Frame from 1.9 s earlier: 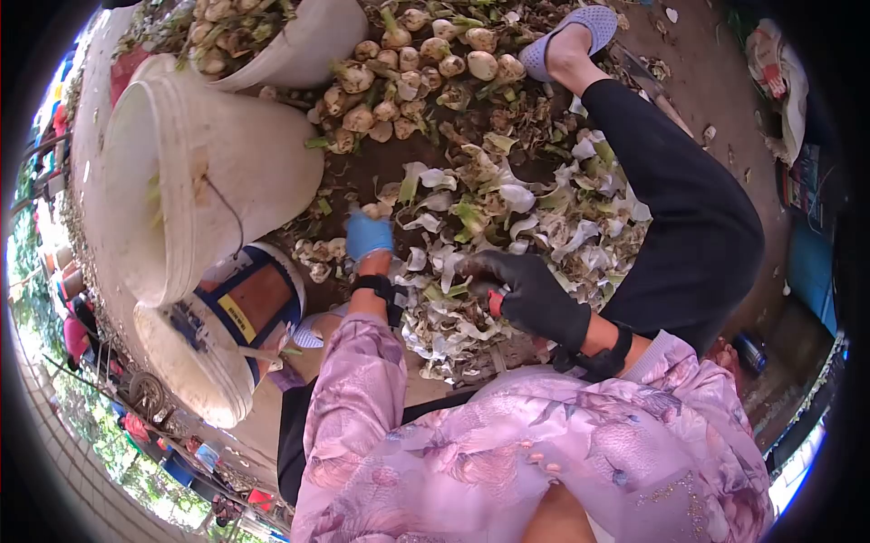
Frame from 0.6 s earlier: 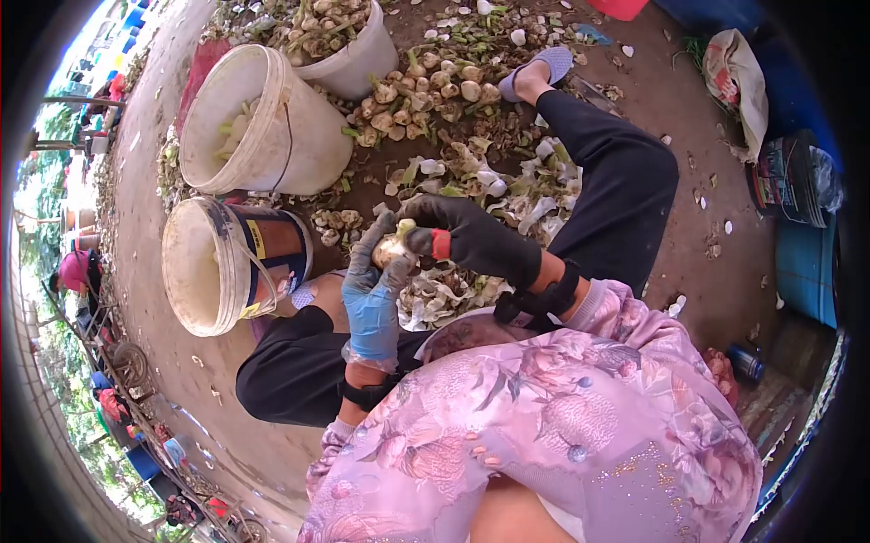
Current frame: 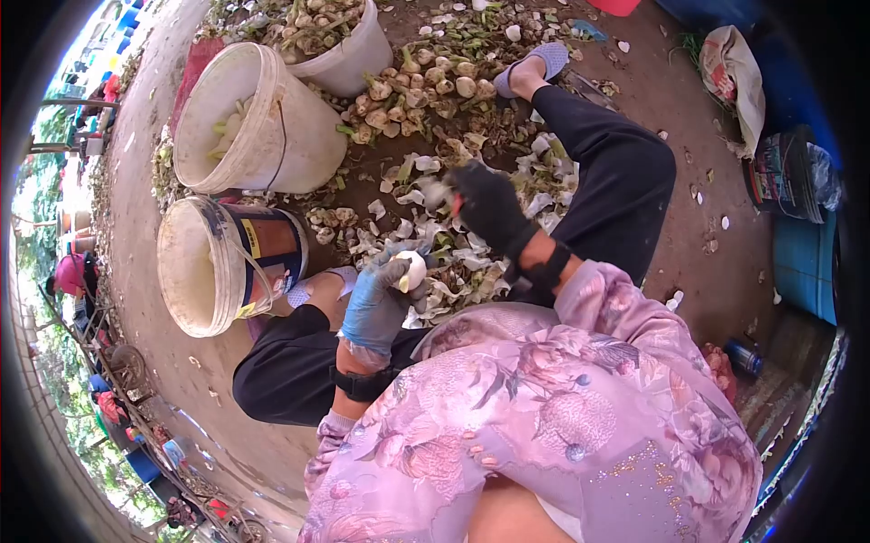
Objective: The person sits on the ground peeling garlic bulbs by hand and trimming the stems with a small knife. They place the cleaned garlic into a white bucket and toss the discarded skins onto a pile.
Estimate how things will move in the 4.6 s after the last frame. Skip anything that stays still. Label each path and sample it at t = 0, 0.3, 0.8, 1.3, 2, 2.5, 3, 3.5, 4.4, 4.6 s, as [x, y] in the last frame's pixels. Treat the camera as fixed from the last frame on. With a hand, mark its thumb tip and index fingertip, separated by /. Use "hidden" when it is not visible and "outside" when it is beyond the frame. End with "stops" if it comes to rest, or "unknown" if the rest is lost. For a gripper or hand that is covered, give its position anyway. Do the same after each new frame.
small red-handled knife: [455, 205] [439, 272] [436, 237] [438, 244] [460, 235] [444, 223] [424, 226] [440, 250] [433, 221] [426, 243]
garlic bulb with short stem: [409, 269] [396, 261] [396, 282] [398, 282] [200, 100] hidden hidden hidden hidden hidden
garlic bulb with green stem: hidden hidden hidden hidden hidden [352, 224] [393, 236] [394, 257] [393, 232] [396, 250]
left hand: [398, 254]/[414, 247] [366, 247]/[402, 256] [365, 246]/[405, 281] [386, 262]/[408, 270] [224, 147]/[260, 142] [356, 218]/[344, 220] [420, 246]/[388, 224] [409, 260]/[382, 239] [370, 235]/[377, 228] [403, 243]/[386, 226]
right hand: [457, 203]/[448, 185] [426, 265]/[416, 247] [434, 255]/[432, 247] [434, 248]/[429, 238] [450, 231]/[452, 226] [428, 224]/[430, 217] [401, 222]/[401, 216] [407, 243]/[405, 237] [424, 234]/[412, 235] [414, 265]/[399, 260]

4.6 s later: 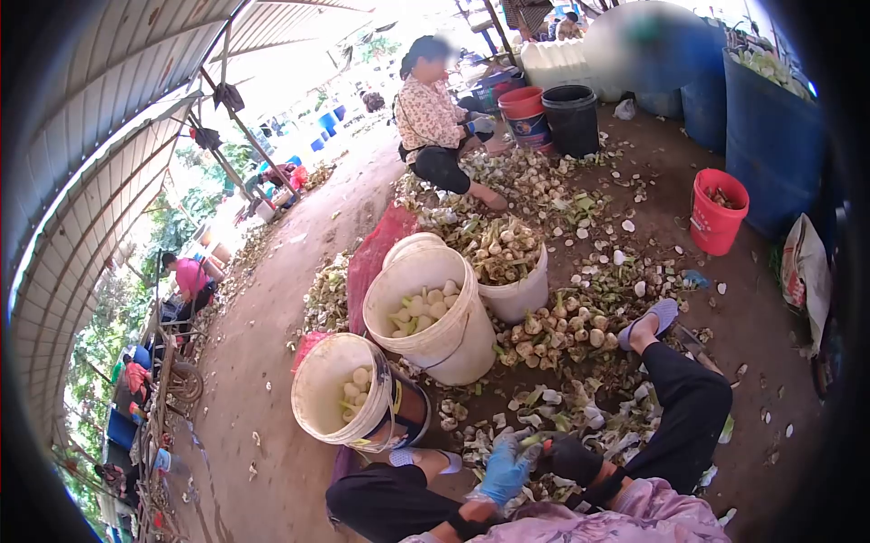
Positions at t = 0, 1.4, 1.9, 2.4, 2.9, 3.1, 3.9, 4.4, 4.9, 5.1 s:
small red-handled knife: [546, 447] [546, 455] [568, 432] [556, 433] [548, 432] [551, 440] [574, 451] [569, 437] [580, 441] [555, 449]
garlic bulb with green stem: [525, 447] [503, 431] [480, 400] hidden hidden hidden hidden hidden hidden hidden
garlic bulb with green stem: hidden hidden hidden [451, 402] [540, 430] [535, 433] [544, 452] [535, 439] [522, 437] [526, 451]
left hand: [530, 444]/[522, 430] [486, 422]/[493, 414] [463, 396]/[467, 393] [462, 403]/[450, 400] [534, 411]/[541, 423] [541, 424]/[538, 425] [554, 461]/[547, 435] [537, 434]/[536, 424] [506, 429]/[516, 424] [524, 441]/[527, 433]
right hand: [534, 458]/[525, 453] [536, 454]/[529, 452] [550, 439]/[535, 430] [550, 429]/[549, 417] [537, 426]/[541, 407] [542, 436]/[538, 421] [560, 445]/[553, 441] [554, 463]/[551, 450] [573, 435]/[579, 423] [543, 443]/[541, 438]

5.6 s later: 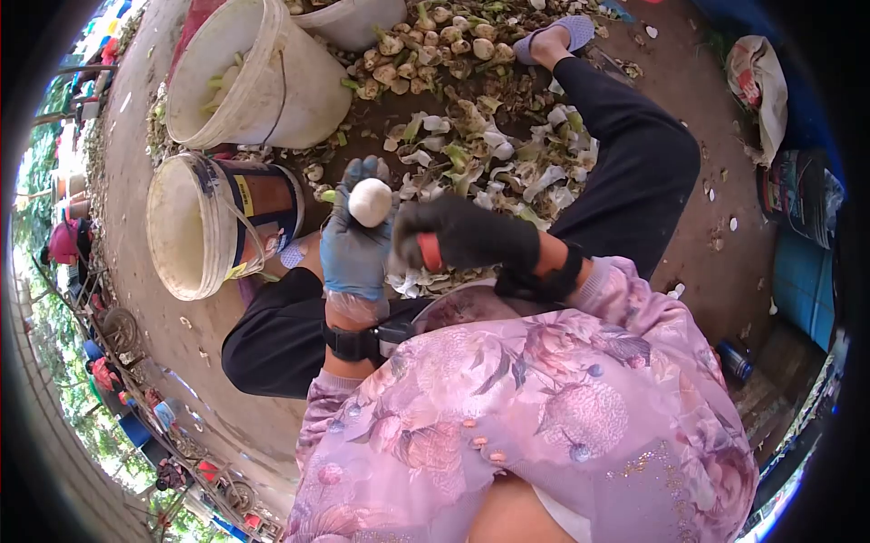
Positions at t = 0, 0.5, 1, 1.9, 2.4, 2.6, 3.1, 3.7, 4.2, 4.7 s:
small red-handled knife: [430, 251] [443, 198] [436, 175] [452, 210] [482, 211] [462, 202] [478, 191] [428, 197] [392, 184] [383, 184]
garlic bulb with green stem: [370, 202] [169, 87] hidden hidden hidden hidden hidden hidden hidden hidden
garlic bulb with green stem: [321, 191] [321, 191] [307, 174] [400, 212] [401, 237] [409, 207] [391, 203] [378, 176] [364, 160] [345, 160]
left hand: [337, 190]/[356, 163] [187, 128]/[219, 94] [312, 166]/[318, 169] [428, 225]/[394, 188] [378, 209]/[425, 203] [418, 210]/[412, 184] [362, 195]/[376, 174] [353, 183]/[370, 172] [350, 174]/[355, 173] [323, 167]/[328, 178]
right hand: [413, 259]/[400, 246] [438, 193]/[424, 182] [419, 167]/[421, 160] [420, 199]/[414, 190] [450, 228]/[432, 225] [442, 222]/[428, 219] [472, 184]/[462, 169] [408, 202]/[400, 191] [385, 173]/[395, 159] [365, 177]/[378, 159]

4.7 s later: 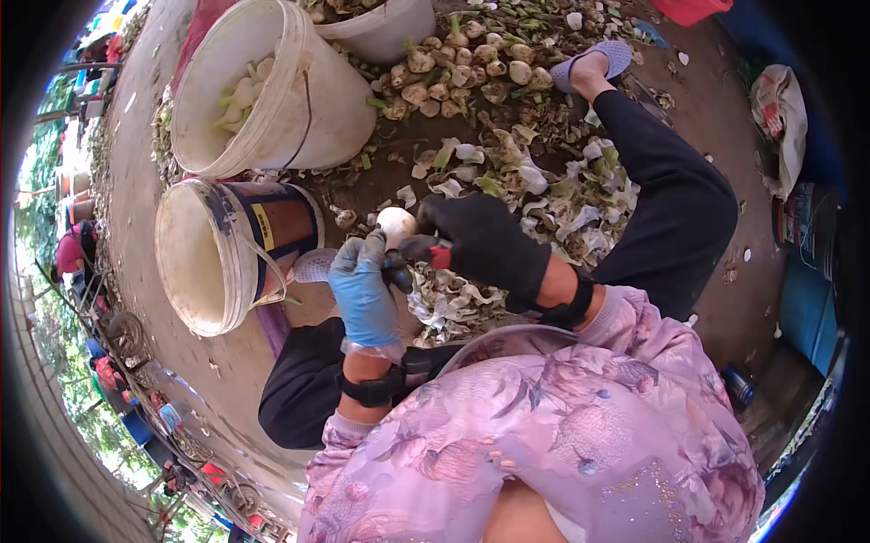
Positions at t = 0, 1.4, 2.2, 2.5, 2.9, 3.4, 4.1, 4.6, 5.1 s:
small red-handled knife: [439, 257] hidden [509, 236] [565, 262] [563, 214] [629, 319] [575, 247] [546, 251] [522, 249]
garlic bulb with thick green stem: [345, 219] [345, 220] [463, 226] [484, 229] [506, 200] [534, 236] [482, 219] [472, 222] [458, 237]
left hand: [371, 233]/[378, 247] [358, 214]/[335, 210] [505, 264]/[470, 222] [534, 291]/[502, 244] [546, 237]/[526, 194] [577, 316]/[576, 266] [536, 235]/[521, 206] [490, 226]/[499, 203] [458, 215]/[496, 231]
right hand: [420, 248]/[433, 226] [365, 333]/[338, 319] [483, 232]/[490, 226] [542, 256]/[533, 256] [560, 211]/[563, 201] [616, 303]/[602, 299] [570, 244]/[565, 236] [526, 233]/[521, 225] [507, 242]/[501, 223]

